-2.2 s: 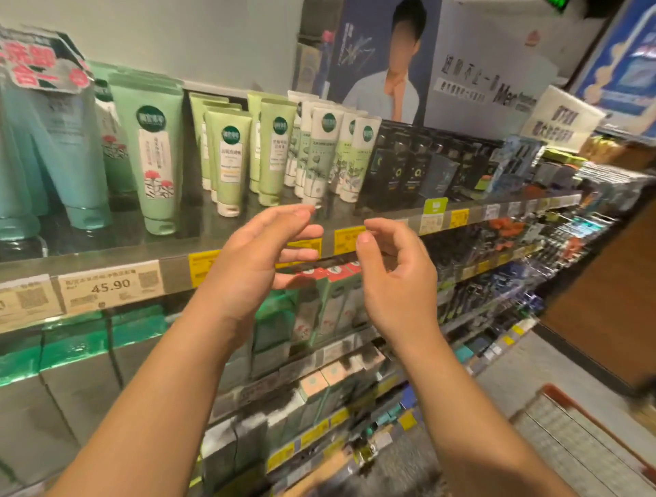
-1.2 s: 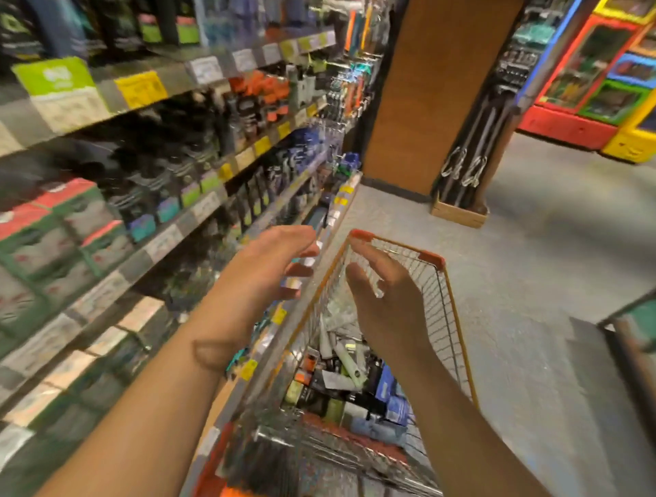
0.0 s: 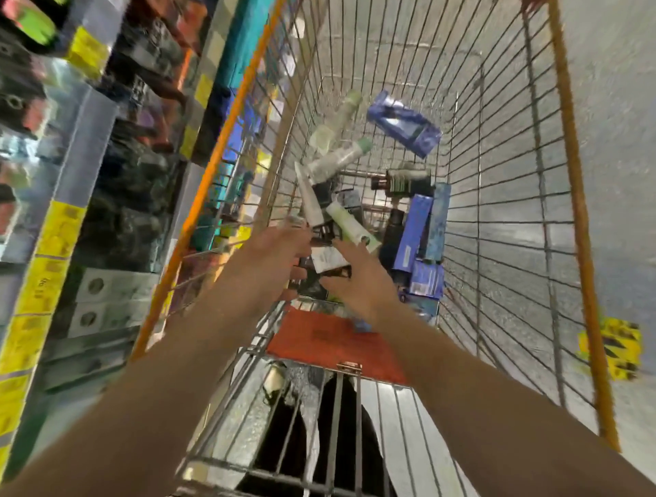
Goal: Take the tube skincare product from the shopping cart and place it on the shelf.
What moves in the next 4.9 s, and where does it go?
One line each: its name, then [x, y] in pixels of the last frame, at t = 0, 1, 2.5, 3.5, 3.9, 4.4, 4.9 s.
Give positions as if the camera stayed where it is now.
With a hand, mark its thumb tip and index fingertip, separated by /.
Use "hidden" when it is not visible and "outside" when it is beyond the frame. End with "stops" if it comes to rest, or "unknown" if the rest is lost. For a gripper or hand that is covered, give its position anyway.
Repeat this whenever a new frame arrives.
white and green leaf-print tube: [329, 258] [330, 229] hidden hidden hidden hidden hidden
right hand: [321, 277]/[335, 239] [331, 224]/[331, 224] unknown

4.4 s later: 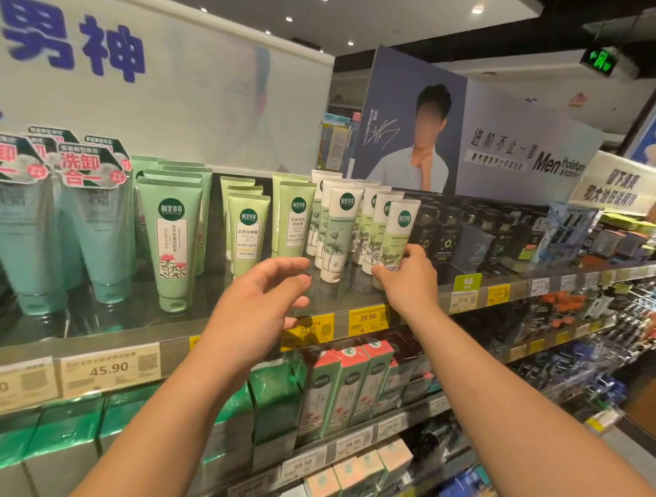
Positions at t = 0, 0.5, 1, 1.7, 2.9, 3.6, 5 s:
left hand: [303, 274]/[312, 260] [299, 278]/[310, 264] [344, 305]/[352, 288] [482, 438]/[491, 432] outside outside outside
right hand: [373, 267]/[397, 250] [371, 265]/[409, 245] [400, 295]/[429, 277] [513, 477]/[521, 442] outside outside outside

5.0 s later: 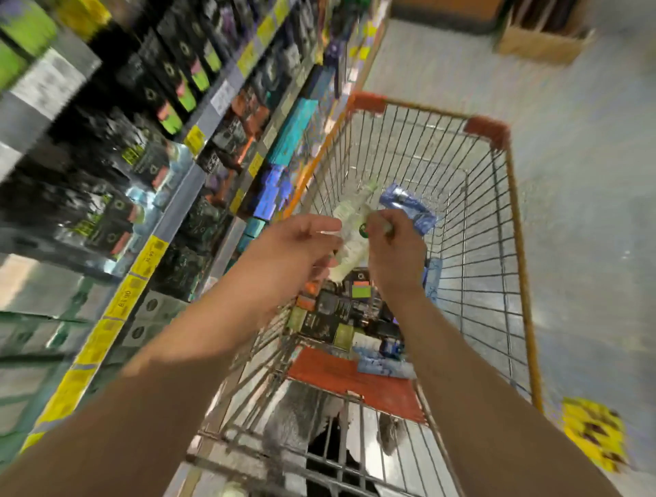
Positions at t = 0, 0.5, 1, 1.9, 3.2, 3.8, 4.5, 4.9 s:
small light green tube: [352, 246] [64, 205] hidden hidden hidden hidden hidden hidden
left hand: [332, 242]/[339, 233] [44, 200]/[116, 161] unknown
right hand: [374, 214]/[371, 223] [84, 32]/[92, 113] unknown

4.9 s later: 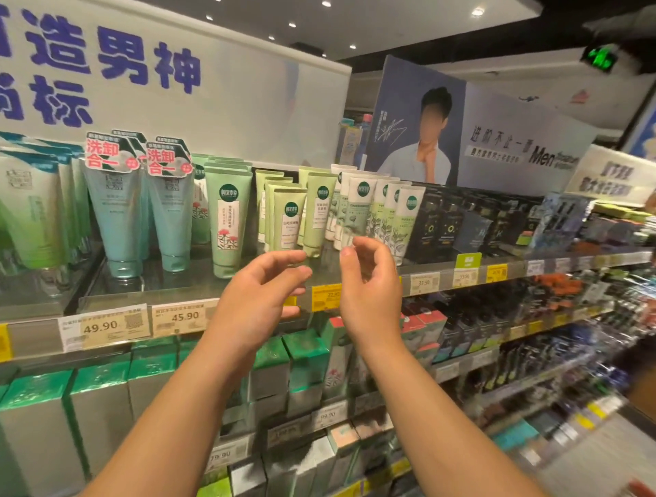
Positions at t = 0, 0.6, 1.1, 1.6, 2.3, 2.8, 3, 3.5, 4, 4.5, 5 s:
white and green leaf-print tube: hidden hidden outside outside outside outside outside outside [606, 468] [472, 367] [344, 300]
left hand: [305, 267]/[308, 253] [456, 368]/[457, 354] outside outside outside outside outside outside [604, 464]/[616, 467] [468, 386]/[480, 352] [335, 326]/[338, 282]
right hand: [347, 248]/[351, 240] [498, 371]/[487, 350] outside outside outside outside outside outside [633, 493]/[597, 471] [478, 380]/[467, 361] [356, 316]/[349, 298]

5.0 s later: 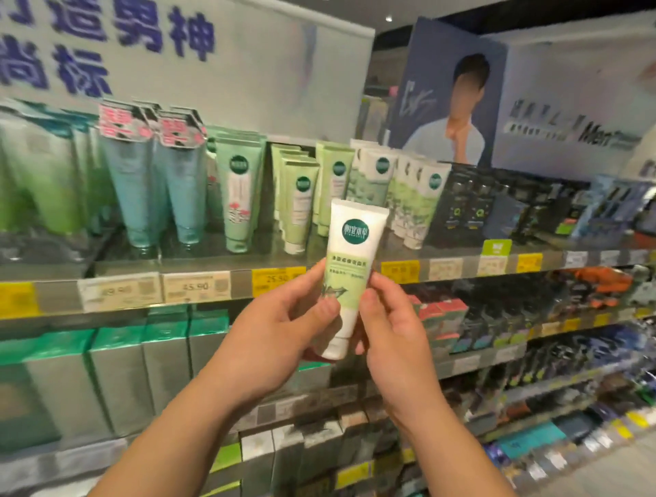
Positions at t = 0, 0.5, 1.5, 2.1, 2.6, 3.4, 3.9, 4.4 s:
white and green leaf-print tube: [346, 277] [308, 253] [442, 201] [450, 204] [438, 208] [438, 212] [438, 212] hidden
left hand: [335, 302]/[341, 258] [296, 284]/[300, 240] [308, 239]/[321, 231] [322, 244]/[337, 240] [320, 248]/[334, 244] [386, 305]/[396, 303] [520, 405]/[531, 411] outside
right hand: [360, 295]/[354, 276] [326, 273]/[317, 251] [406, 225]/[432, 214] [422, 227]/[444, 216] [415, 236]/[438, 222] [440, 296]/[453, 285] [544, 426]/[540, 404] outside

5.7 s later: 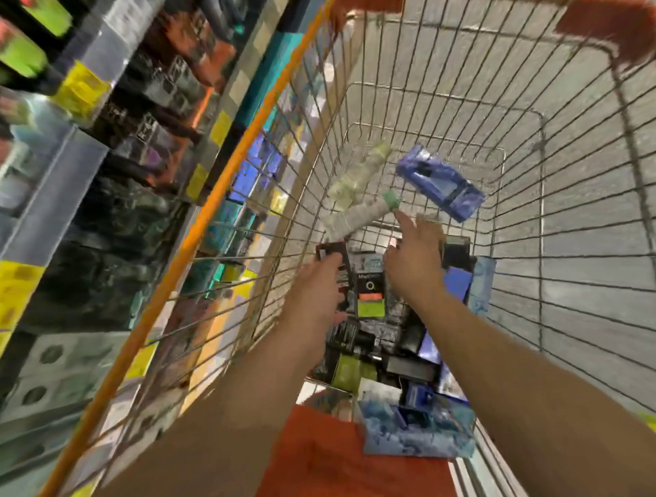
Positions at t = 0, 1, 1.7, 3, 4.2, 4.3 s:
green tube with pink flower label: [361, 215] [377, 218] hidden hidden hidden hidden
left hand: [336, 248]/[340, 258] [327, 289]/[341, 294] [35, 338]/[129, 285] unknown
right hand: [391, 250]/[400, 213] [383, 250]/[395, 233] [218, 238]/[109, 268] unknown

